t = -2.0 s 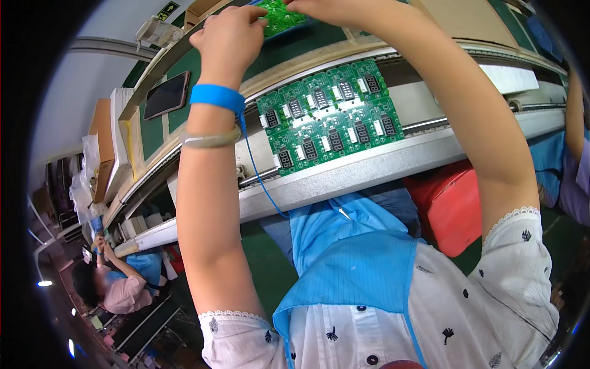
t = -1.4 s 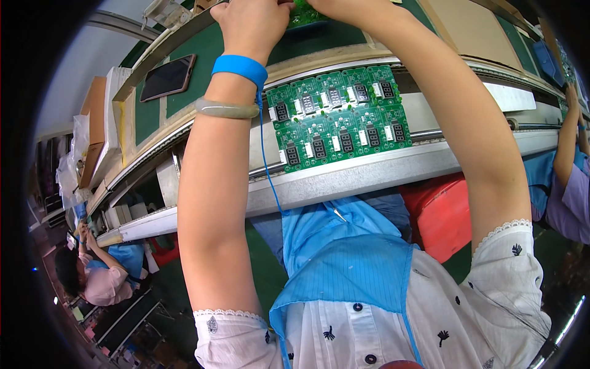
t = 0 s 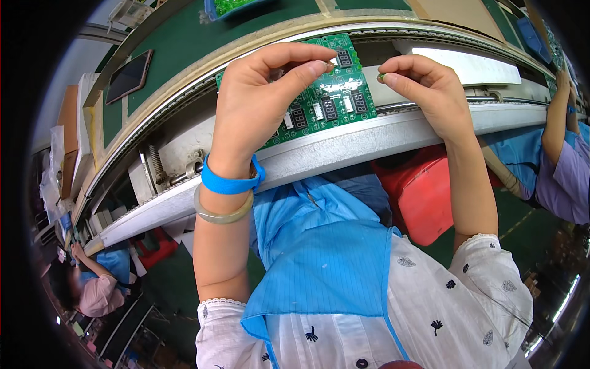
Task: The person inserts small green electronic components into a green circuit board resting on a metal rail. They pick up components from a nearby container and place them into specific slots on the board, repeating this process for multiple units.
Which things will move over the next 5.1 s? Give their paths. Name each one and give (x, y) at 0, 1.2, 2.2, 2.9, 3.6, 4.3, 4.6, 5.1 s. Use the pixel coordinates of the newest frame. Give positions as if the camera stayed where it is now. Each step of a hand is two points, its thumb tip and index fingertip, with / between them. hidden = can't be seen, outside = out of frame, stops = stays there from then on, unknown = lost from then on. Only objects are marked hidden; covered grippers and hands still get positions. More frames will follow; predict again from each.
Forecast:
small green LED: (381, 77) (369, 91) hidden hidden hidden hidden hidden hidden
left hand: (321, 68)/(326, 50) (322, 71)/(325, 59) (324, 72)/(327, 63) (326, 102)/(345, 79) (325, 100)/(343, 75) (333, 98)/(351, 80) (307, 62)/(315, 39) outside
right hand: (385, 79)/(377, 69) (380, 94)/(379, 87) (389, 74)/(390, 66) (393, 73)/(392, 66) (391, 73)/(390, 67) (394, 72)/(393, 68) (388, 50)/(387, 45) outside

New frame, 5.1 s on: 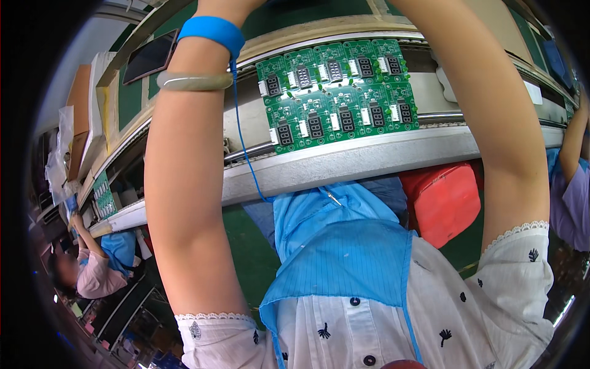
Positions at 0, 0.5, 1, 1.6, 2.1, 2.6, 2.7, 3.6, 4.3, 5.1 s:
small green LED: hidden hidden hidden (376, 71) (372, 83) (366, 101) (365, 106) (365, 109) (364, 110) hidden
small green LED: hidden hidden hidden (319, 61) (320, 63) (323, 62) (323, 64) (326, 68) stops
left hand: outside outside outside (307, 66)/(319, 42) (309, 70)/(318, 57) (310, 67)/(311, 62) (308, 72)/(309, 66) (316, 75)/(316, 69) stops
right hand: outside outside outside (392, 70)/(380, 55) (376, 90)/(371, 75) (375, 104)/(373, 95) (375, 106)/(373, 99) (378, 110)/(373, 103) (373, 111)/(377, 103) (406, 66)/(408, 55)

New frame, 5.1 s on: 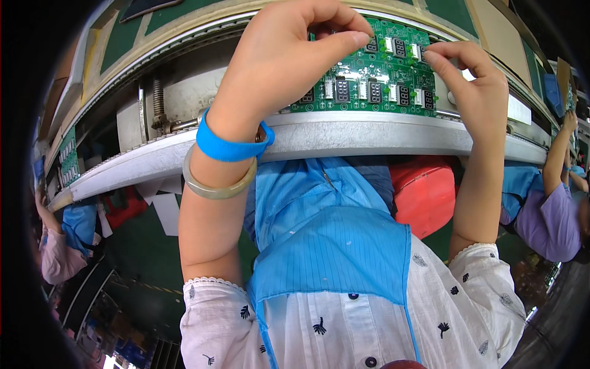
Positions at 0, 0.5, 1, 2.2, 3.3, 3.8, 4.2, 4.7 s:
small green LED: (372, 38) (367, 46) (358, 79) (351, 85) hidden hidden hidden hidden
left hand: (357, 38)/(357, 37) (353, 47)/(356, 37) (345, 76)/(350, 65) (338, 78)/(341, 70) outside outside outside outside
right hand: (431, 58)/(435, 49) (454, 48)/(454, 41) (453, 46)/(454, 44) (453, 46)/(452, 44) outside outside outside outside

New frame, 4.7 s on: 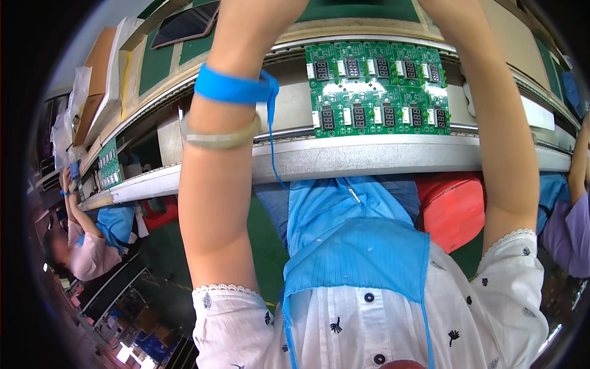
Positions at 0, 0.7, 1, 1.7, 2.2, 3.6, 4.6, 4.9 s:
small green LED: hidden (370, 66) (356, 87) (351, 108) (350, 109) hidden hidden hidden
small green LED: hidden (291, 76) (290, 84) (299, 81) (299, 81) (294, 93) (310, 102) (338, 102)
left hand: outside (280, 83)/(283, 68) (280, 92)/(285, 78) (286, 92)/(291, 84) (289, 92)/(294, 83) (283, 107)/(293, 84) (302, 108)/(313, 105) (304, 103)/(313, 96)
right hand: outside (375, 70)/(364, 55) (362, 92)/(363, 84) (356, 110)/(361, 105) (358, 107)/(360, 101) (330, 97)/(323, 83) (321, 107)/(314, 95) (347, 106)/(342, 97)

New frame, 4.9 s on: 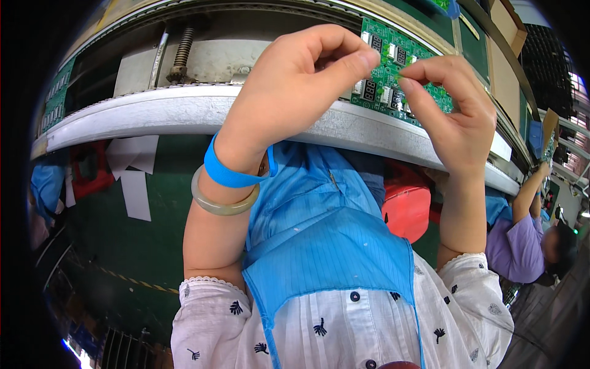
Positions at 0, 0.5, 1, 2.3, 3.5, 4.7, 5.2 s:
small green LED: (398, 77) (386, 98) (385, 99) hidden hidden hidden hidden
small green LED: hidden hidden hidden hidden (423, 32) (400, 100) (387, 106)
left hand: (368, 63)/(368, 62) (361, 53)/(360, 57) (368, 53)/(365, 58) (361, 59)/(356, 57) (360, 55)/(359, 53) (368, 56)/(361, 53) (356, 54)/(355, 57)
right hand: (404, 85)/(407, 75) (397, 104)/(396, 95) (393, 104)/(393, 96) (430, 34)/(434, 26) (434, 32)/(425, 27) (401, 104)/(401, 92) (398, 113)/(392, 102)

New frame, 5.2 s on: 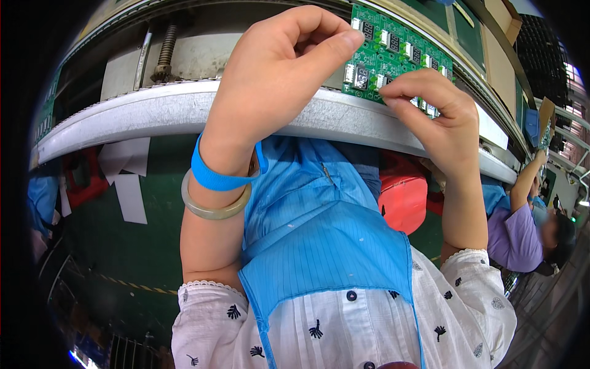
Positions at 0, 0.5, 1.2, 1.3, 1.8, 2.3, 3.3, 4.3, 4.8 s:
green circuit board panel with digit displays: (405, 68) (405, 68) (405, 68) (405, 68) (406, 66) (444, 87) (515, 154) hidden hidden
right hand: (392, 102)/(386, 90) (386, 102)/(383, 94) (387, 100)/(383, 92) (387, 100)/(383, 92) (369, 87)/(372, 73) (355, 95)/(374, 77) (491, 125)/(490, 136) (398, 89)/(396, 89) (396, 95)/(393, 95)

